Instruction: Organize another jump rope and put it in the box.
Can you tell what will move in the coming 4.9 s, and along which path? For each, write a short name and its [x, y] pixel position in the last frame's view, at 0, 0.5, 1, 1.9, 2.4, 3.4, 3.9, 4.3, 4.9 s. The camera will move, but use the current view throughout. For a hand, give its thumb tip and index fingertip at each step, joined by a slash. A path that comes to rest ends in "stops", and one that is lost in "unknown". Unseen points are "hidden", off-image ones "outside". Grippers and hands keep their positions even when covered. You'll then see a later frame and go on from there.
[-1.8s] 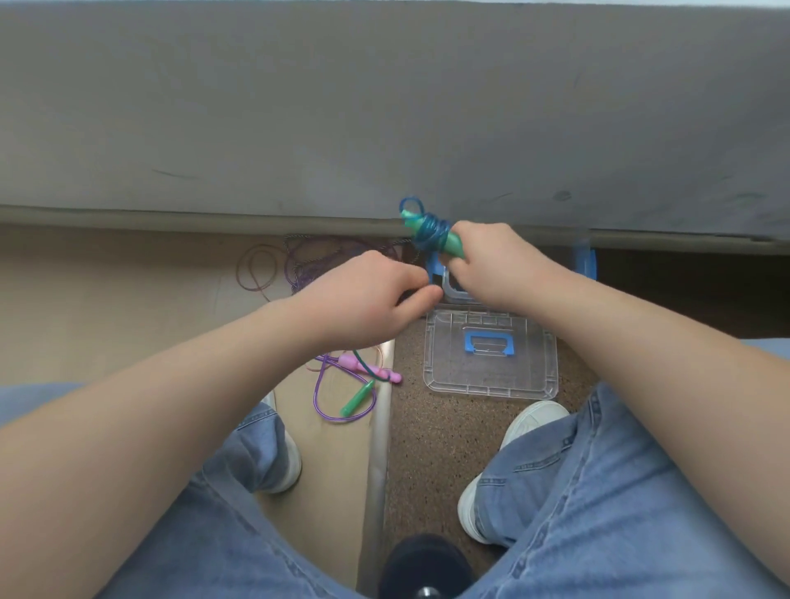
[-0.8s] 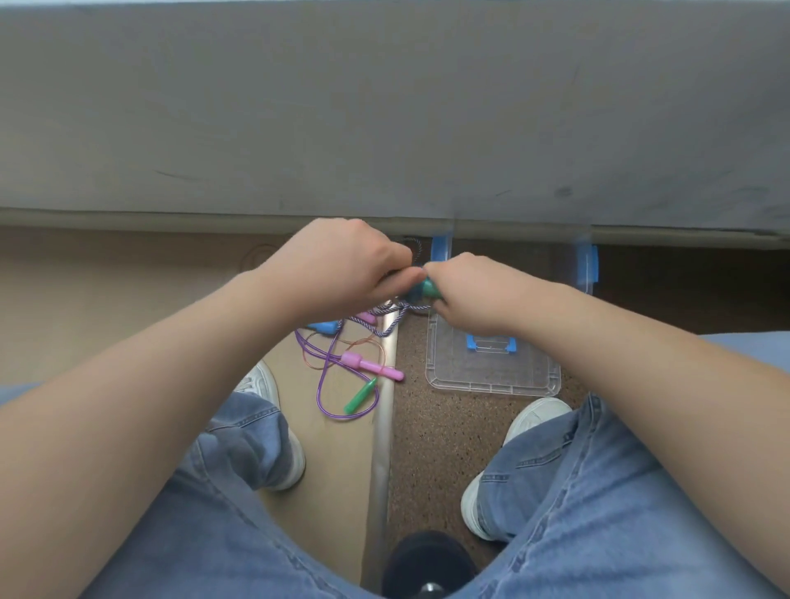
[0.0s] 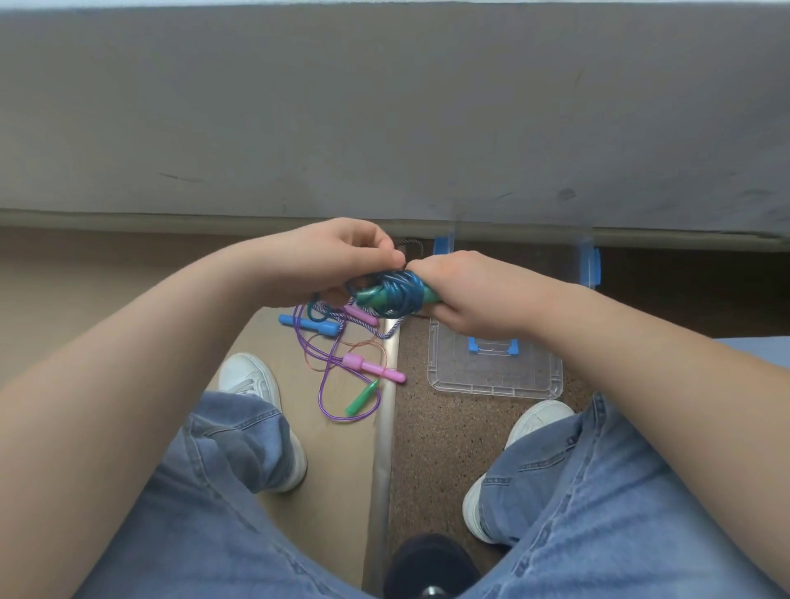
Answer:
blue jump rope with green handles: [400, 294] [401, 259] [412, 235] [403, 235] [406, 297] [415, 212] [409, 209] [401, 216] [408, 210]
left hand: [405, 258]/[387, 267] [392, 233]/[391, 261] [372, 238]/[395, 226] [396, 275]/[421, 254] [404, 262]/[392, 267] [362, 246]/[391, 228] [357, 198]/[364, 194] [365, 203]/[367, 193] [377, 198]/[360, 178]
right hand: [415, 302]/[417, 293] [397, 286]/[399, 288] [407, 253]/[414, 257] [396, 262]/[404, 271] [429, 308]/[436, 299] [400, 242]/[398, 217] [396, 241]/[392, 218] [399, 242]/[400, 225] [410, 232]/[406, 200]

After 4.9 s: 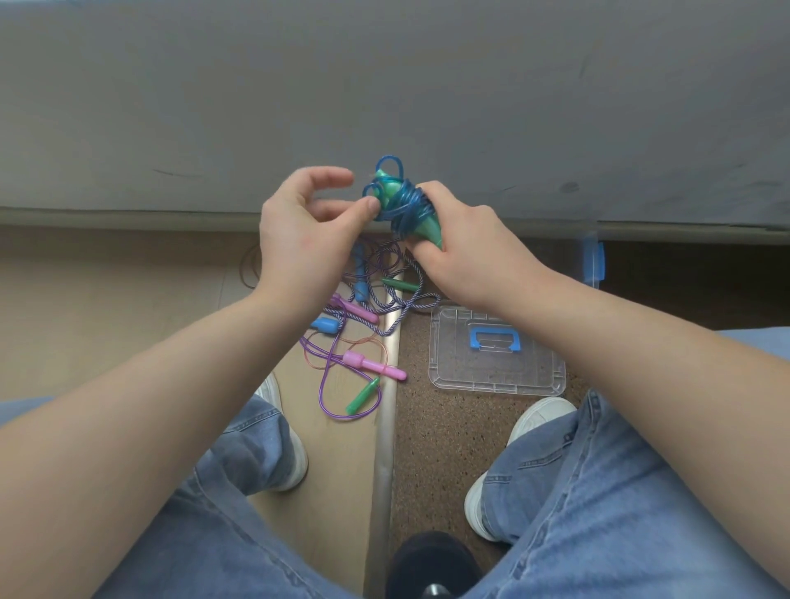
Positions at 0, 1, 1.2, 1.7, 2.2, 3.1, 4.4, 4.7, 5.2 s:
blue jump rope with green handles: [407, 207] [408, 210] [407, 210] [403, 208] [400, 208] [406, 227] [421, 248] [414, 246] [423, 248]
left hand: [375, 196]/[357, 175] [379, 199]/[379, 198] [377, 202]/[374, 206] [372, 199]/[370, 200] [375, 191]/[377, 192] [388, 201]/[397, 207] [382, 189]/[385, 225] [372, 187]/[377, 222] [379, 180]/[390, 212]
right hand: [409, 231]/[405, 197] [424, 234]/[415, 189] [421, 236]/[412, 193] [424, 232]/[414, 184] [422, 230]/[417, 183] [395, 260]/[397, 240] [395, 232]/[402, 218] [382, 254]/[379, 226] [392, 249]/[406, 230]

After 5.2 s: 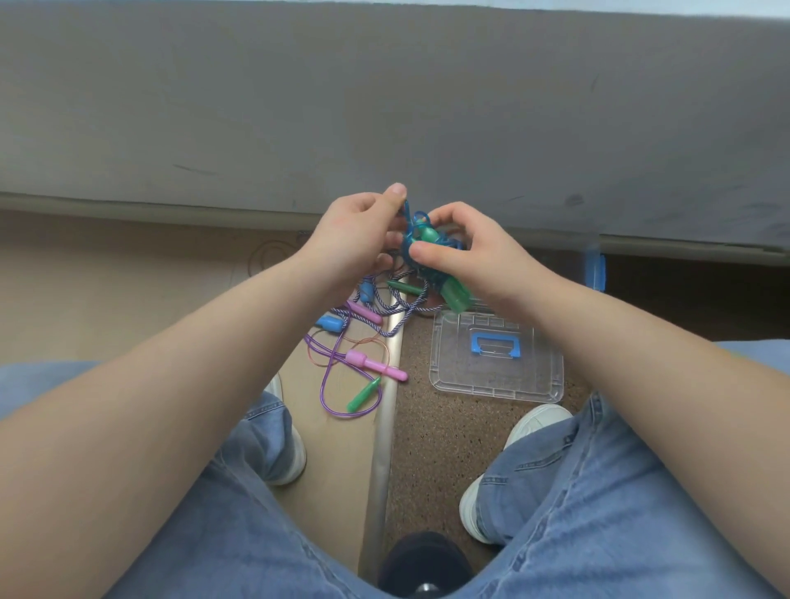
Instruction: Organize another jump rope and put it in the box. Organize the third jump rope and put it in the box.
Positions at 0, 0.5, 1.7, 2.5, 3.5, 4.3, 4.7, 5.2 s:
blue jump rope with green handles: [432, 251] [437, 271] [520, 281] stops
red jump rope with green handles: [363, 395] [363, 395] [363, 395] [372, 351] [391, 278] [396, 287] [390, 283] [386, 275]
left hand: [398, 182]/[406, 212] [407, 216]/[419, 219] [398, 277]/[405, 280] [357, 362]/[361, 355] [344, 332]/[344, 337] [331, 328]/[333, 342] [311, 317]/[326, 325] [332, 330]/[310, 320]
right hand: [407, 247]/[421, 230] [423, 260]/[437, 243] [431, 289]/[426, 297] [392, 328]/[394, 336] [387, 287]/[385, 281] [413, 280]/[413, 265] [393, 265]/[398, 260] [389, 282]/[393, 272]

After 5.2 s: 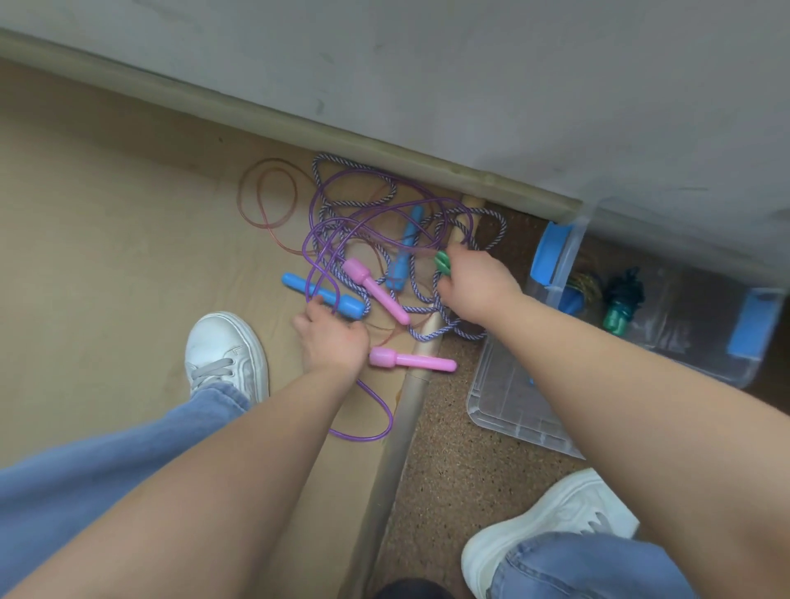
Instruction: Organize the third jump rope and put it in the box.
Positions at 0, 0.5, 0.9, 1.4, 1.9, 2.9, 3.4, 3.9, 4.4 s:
red jump rope with green handles: [446, 263] [588, 416] hidden hidden hidden hidden hidden hidden hidden
left hand: [350, 324]/[320, 299] [485, 318]/[480, 319] outside/[741, 302] outside/[722, 412] outside/[757, 428] outside outside outside/[650, 440] outside/[726, 486]
right hand: [447, 274]/[453, 256] [515, 352]/[536, 341] outside outside outside outside outside [760, 555]/[780, 536] outside/[787, 413]

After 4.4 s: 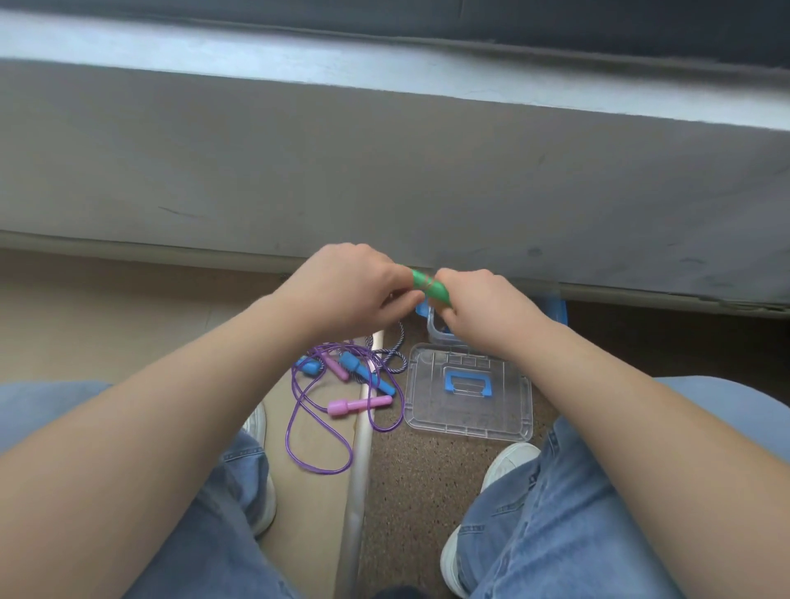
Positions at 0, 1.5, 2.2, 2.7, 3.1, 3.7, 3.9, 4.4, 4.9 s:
red jump rope with green handles: [428, 287] [432, 269] [432, 283] [441, 280] [433, 323] [436, 278] [440, 258] [428, 294] [417, 320]
left hand: [420, 294]/[389, 295] [409, 273]/[413, 297] [405, 300]/[394, 310] [410, 304]/[403, 311] [422, 331]/[416, 305] [421, 277]/[423, 293] [429, 288]/[423, 312] [427, 302]/[401, 301] [421, 250]/[398, 307]
right hand: [438, 299]/[442, 292] [427, 289]/[441, 300] [419, 297]/[450, 314] [425, 294]/[453, 311] [422, 344]/[458, 344] [421, 306]/[435, 322] [436, 288]/[440, 303] [431, 310]/[450, 307] [418, 347]/[447, 349]

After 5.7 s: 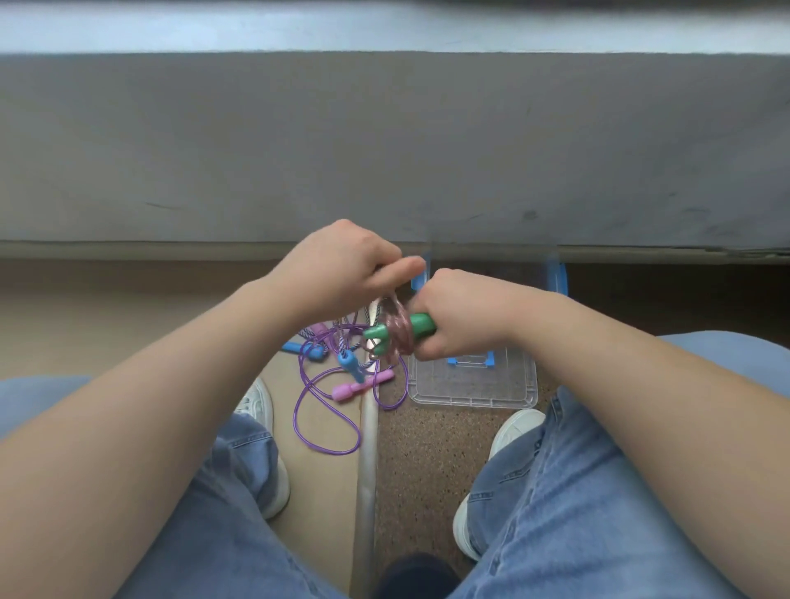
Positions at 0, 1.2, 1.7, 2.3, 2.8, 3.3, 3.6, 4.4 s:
red jump rope with green handles: [400, 329] [434, 226] [420, 340] [443, 227] [421, 341] [440, 248] [431, 213] [440, 213]
striped jump rope with blue handles: [349, 362] [349, 362] [349, 362] [368, 348] [390, 316] [347, 336] [359, 344] [410, 281]
left hand: [423, 261]/[369, 276] [414, 279]/[400, 307] [437, 309]/[382, 312] [422, 279]/[403, 311] [396, 331]/[413, 312] [408, 304]/[389, 302] [410, 285]/[405, 274] [381, 266]/[384, 268]
right hand: [418, 343]/[433, 334] [436, 252]/[455, 261] [441, 364]/[456, 356] [439, 262]/[444, 275] [432, 382]/[472, 370] [419, 265]/[434, 267] [409, 229]/[409, 238] [413, 225]/[425, 237]

